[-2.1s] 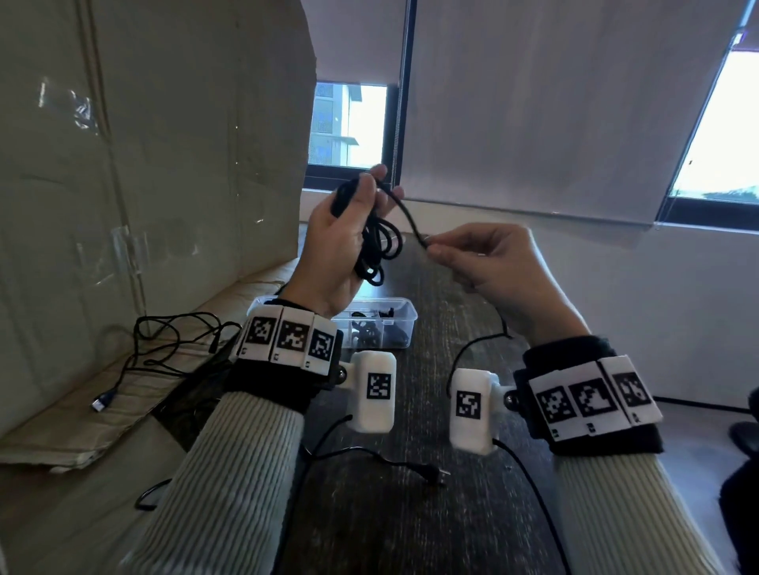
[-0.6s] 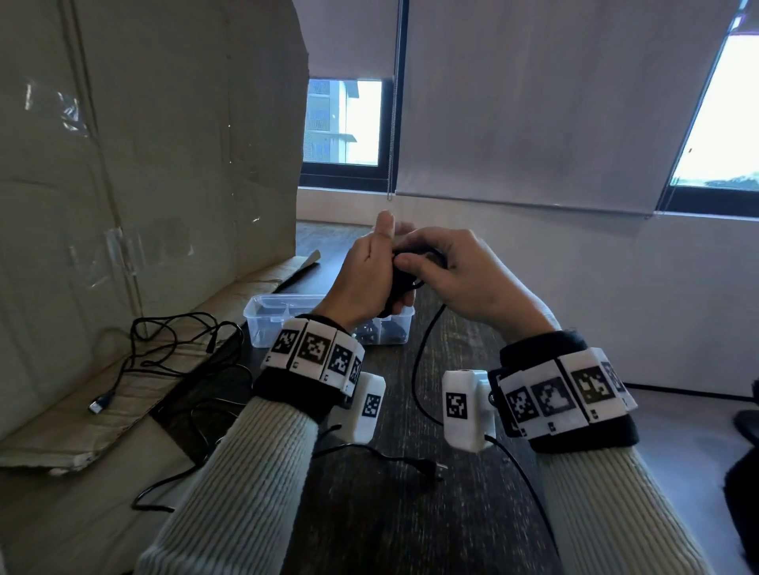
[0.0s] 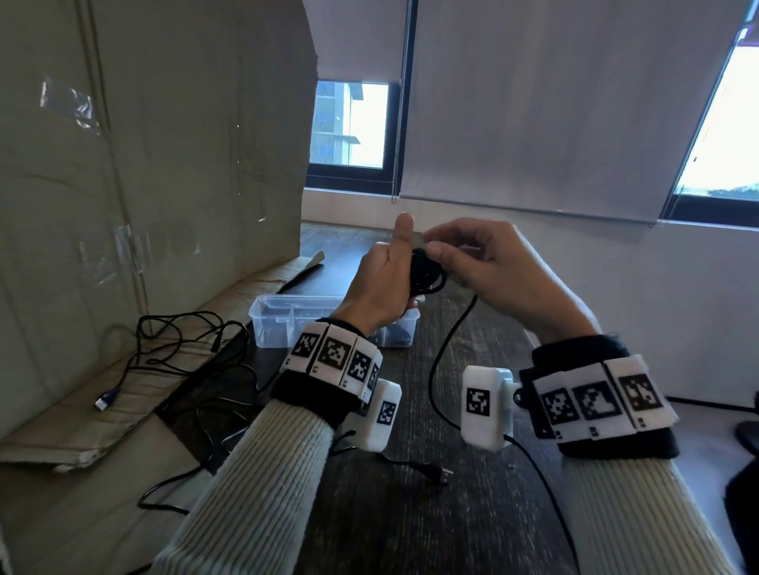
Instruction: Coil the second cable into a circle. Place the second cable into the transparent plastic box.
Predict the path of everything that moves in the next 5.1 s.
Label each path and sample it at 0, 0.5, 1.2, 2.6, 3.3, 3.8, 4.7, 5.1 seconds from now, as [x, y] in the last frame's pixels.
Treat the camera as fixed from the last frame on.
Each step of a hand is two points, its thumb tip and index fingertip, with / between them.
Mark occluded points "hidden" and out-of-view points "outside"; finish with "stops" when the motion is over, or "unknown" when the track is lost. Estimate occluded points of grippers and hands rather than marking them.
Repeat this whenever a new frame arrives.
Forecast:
black cable: [425, 273] [448, 276] [413, 265] [406, 302] [407, 245] [401, 250] [436, 277] [431, 290]
left hand: [409, 212]/[427, 276] [442, 203]/[446, 268] [400, 229]/[398, 252] [413, 224]/[390, 284] [381, 207]/[383, 244] [368, 213]/[368, 258] [413, 225]/[418, 264] [272, 286]/[288, 285]
right hand: [425, 247]/[418, 240] [459, 230]/[441, 224] [405, 283]/[401, 290] [392, 286]/[384, 289] [417, 266]/[413, 279] [414, 276]/[418, 292] [417, 250]/[426, 240] [436, 257]/[440, 244]

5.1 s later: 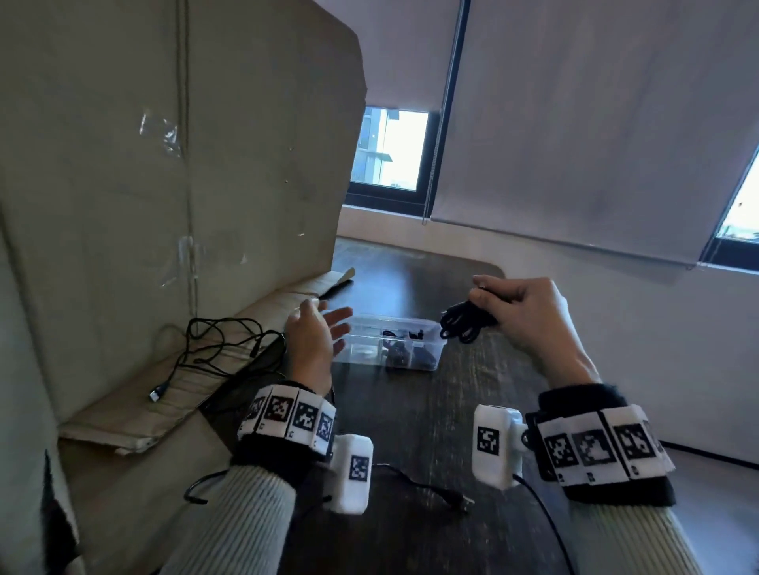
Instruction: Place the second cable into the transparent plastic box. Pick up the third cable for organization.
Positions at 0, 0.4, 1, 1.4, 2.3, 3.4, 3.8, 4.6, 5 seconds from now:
black cable: [464, 320] [416, 302] [374, 309] [369, 331] hidden hidden [373, 345] stops
black USB cable: [384, 466] [384, 466] [384, 466] [384, 466] [384, 466] [384, 466] [384, 466] [391, 402] [418, 356]
left hand: [315, 303]/[329, 303] [294, 325]/[311, 326] [288, 328]/[298, 326] [284, 332]/[294, 326] [279, 330]/[287, 325] [278, 328]/[287, 323] [273, 326]/[282, 322] [287, 320]/[298, 318] [391, 334]/[400, 343]
right hand: [471, 290]/[475, 277] [405, 281]/[417, 274] [358, 284]/[378, 274] [355, 329]/[373, 313] [374, 314]/[379, 311] [367, 328]/[372, 324] [356, 337]/[351, 321] [379, 375]/[374, 380] [416, 312]/[402, 312]

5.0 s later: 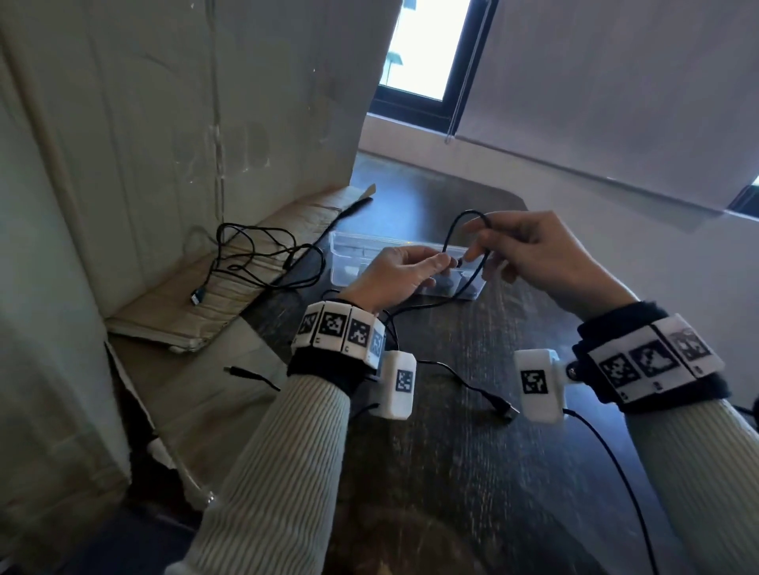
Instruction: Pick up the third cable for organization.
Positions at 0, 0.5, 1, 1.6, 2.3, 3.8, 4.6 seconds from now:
black USB cable: [467, 280] [488, 271] [505, 267] [526, 268] [522, 290] [674, 183] [542, 216]
left hand: [446, 255]/[452, 265] [454, 264]/[461, 260] [505, 234]/[469, 187] [519, 291]/[518, 292] [490, 220]/[490, 236] [480, 230]/[482, 249] [520, 206]/[511, 229]
right hand: [480, 234]/[463, 232] [506, 229]/[494, 231] [615, 183]/[590, 182] [756, 145]/[733, 144] [630, 190]/[609, 217] outside/[750, 189] [545, 231]/[537, 251]

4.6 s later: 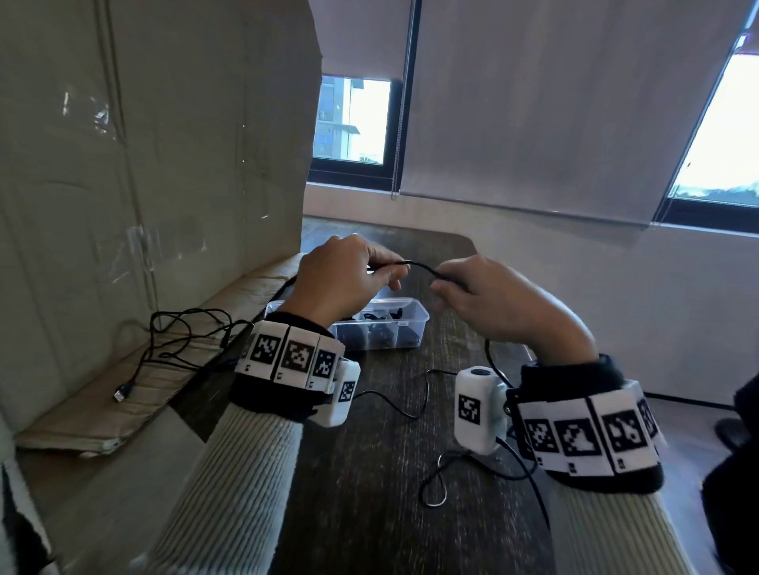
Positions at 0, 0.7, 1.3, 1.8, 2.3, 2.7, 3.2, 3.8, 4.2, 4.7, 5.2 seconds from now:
black USB cable: [427, 268] [460, 259] [458, 289] [495, 276] [427, 248] [407, 282] [431, 267] [373, 218] [393, 276] [404, 231] [359, 240]
left hand: [408, 262]/[403, 283] [385, 301]/[386, 318] [424, 260]/[431, 264] [407, 245]/[419, 271] [380, 205]/[400, 217] [351, 192]/[371, 193] [429, 239]/[442, 281] [344, 185]/[367, 196] [371, 203]/[393, 215] [413, 232]/[417, 259] [344, 195]/[364, 202]
right hand: [431, 281]/[431, 299] [495, 253]/[486, 239] [442, 260]/[430, 232] [494, 231]/[480, 234] [429, 255]/[416, 268] [430, 284]/[421, 299] [436, 249]/[424, 258] [410, 274]/[389, 251] [421, 276]/[406, 292] [450, 236]/[455, 234] [393, 299]/[375, 296]

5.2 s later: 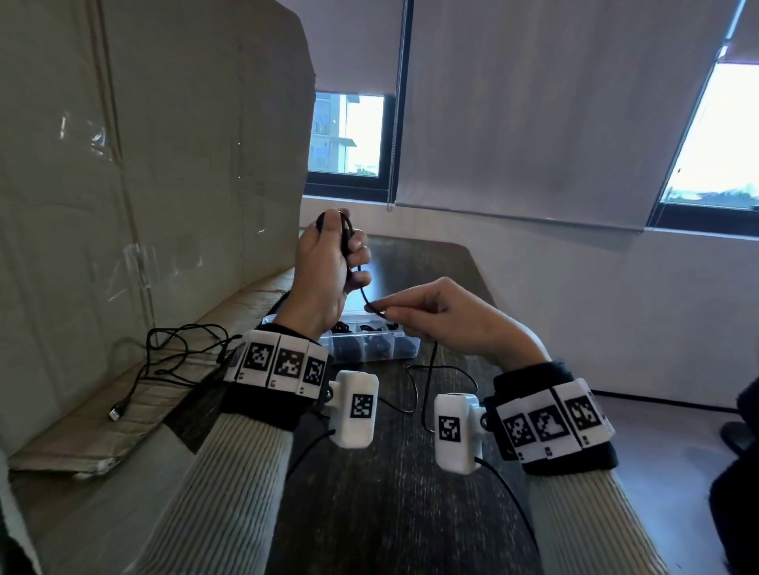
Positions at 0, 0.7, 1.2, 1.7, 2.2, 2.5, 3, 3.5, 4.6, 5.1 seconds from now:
black USB cable: [351, 255] [395, 261] [343, 255] [375, 279] [382, 255] [352, 252] [393, 283] [384, 268] [408, 300] [397, 285]
left hand: [335, 211]/[355, 217] [407, 254]/[410, 286] [318, 211]/[346, 217] [363, 222]/[379, 261] [382, 231]/[394, 268] [325, 206]/[361, 232] [394, 239]/[400, 295] [388, 228]/[411, 248] [409, 254]/[424, 315] [399, 241]/[397, 299]
right hand: [386, 312]/[368, 309] [434, 251]/[437, 251] [380, 299]/[364, 288] [395, 269]/[378, 280] [433, 249]/[434, 251] [379, 279]/[376, 280] [400, 279]/[388, 292] [423, 252]/[421, 253] [414, 275]/[410, 280] [410, 270]/[396, 266]

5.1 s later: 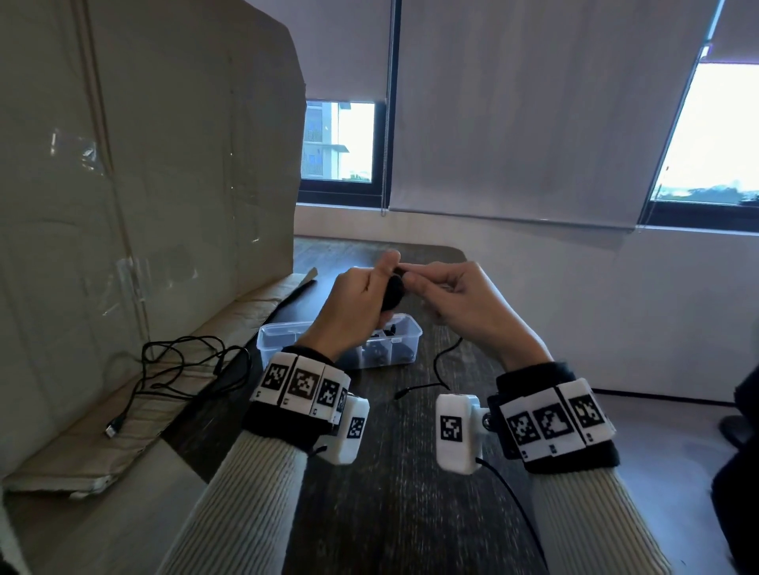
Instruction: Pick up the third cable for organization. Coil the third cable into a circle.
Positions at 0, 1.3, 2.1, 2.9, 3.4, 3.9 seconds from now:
black USB cable: [393, 292] [401, 301] [411, 296] [407, 270] [415, 298] [372, 260]
left hand: [393, 248]/[392, 306] [394, 255]/[398, 321] [395, 255]/[413, 317] [372, 232]/[383, 287] [393, 240]/[383, 297] [334, 225]/[346, 281]
right hand: [405, 276]/[391, 273] [393, 306]/[397, 266] [416, 275]/[416, 272] [394, 295]/[382, 304] [408, 245]/[404, 242] [387, 287]/[381, 296]

